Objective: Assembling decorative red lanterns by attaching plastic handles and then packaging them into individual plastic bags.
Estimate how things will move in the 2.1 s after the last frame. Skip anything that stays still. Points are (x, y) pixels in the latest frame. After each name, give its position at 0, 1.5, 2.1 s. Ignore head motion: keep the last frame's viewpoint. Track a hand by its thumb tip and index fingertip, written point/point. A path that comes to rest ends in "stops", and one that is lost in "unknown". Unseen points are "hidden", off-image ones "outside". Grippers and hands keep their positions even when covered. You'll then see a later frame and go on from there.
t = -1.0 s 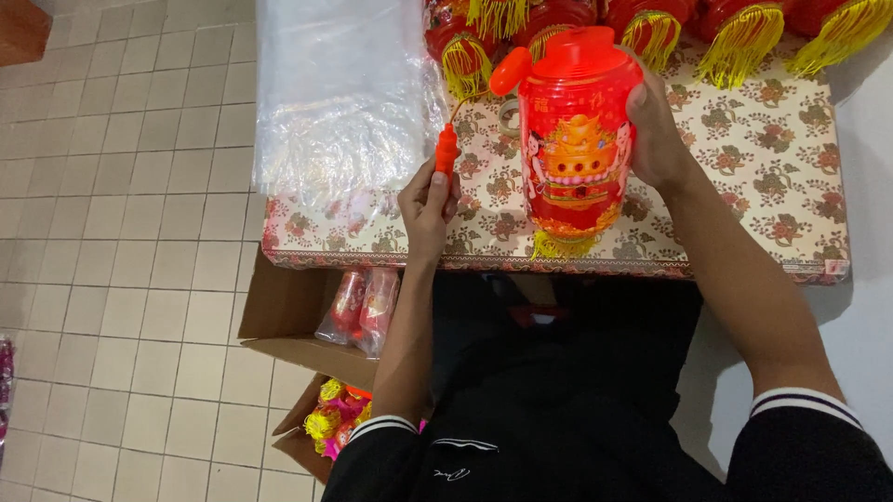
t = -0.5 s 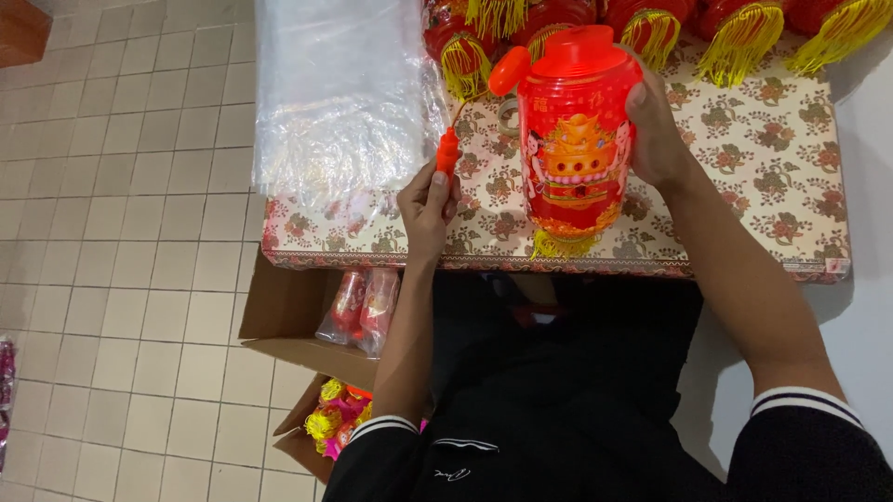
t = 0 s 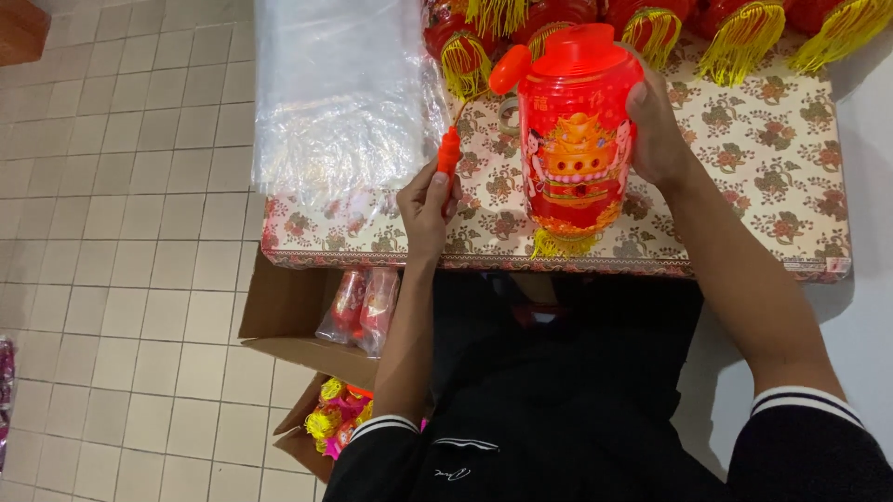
red lantern with yellow tassel: (576, 137) (705, 107) (705, 107)
red plastic lantern handle: (448, 155) (505, 173) (505, 184)
left hand: (442, 173)/(453, 148) (501, 185)/(497, 167) (492, 183)/(488, 191)
right hand: (633, 94)/(575, 53) (510, 193)/(511, 160) (511, 164)/(510, 174)

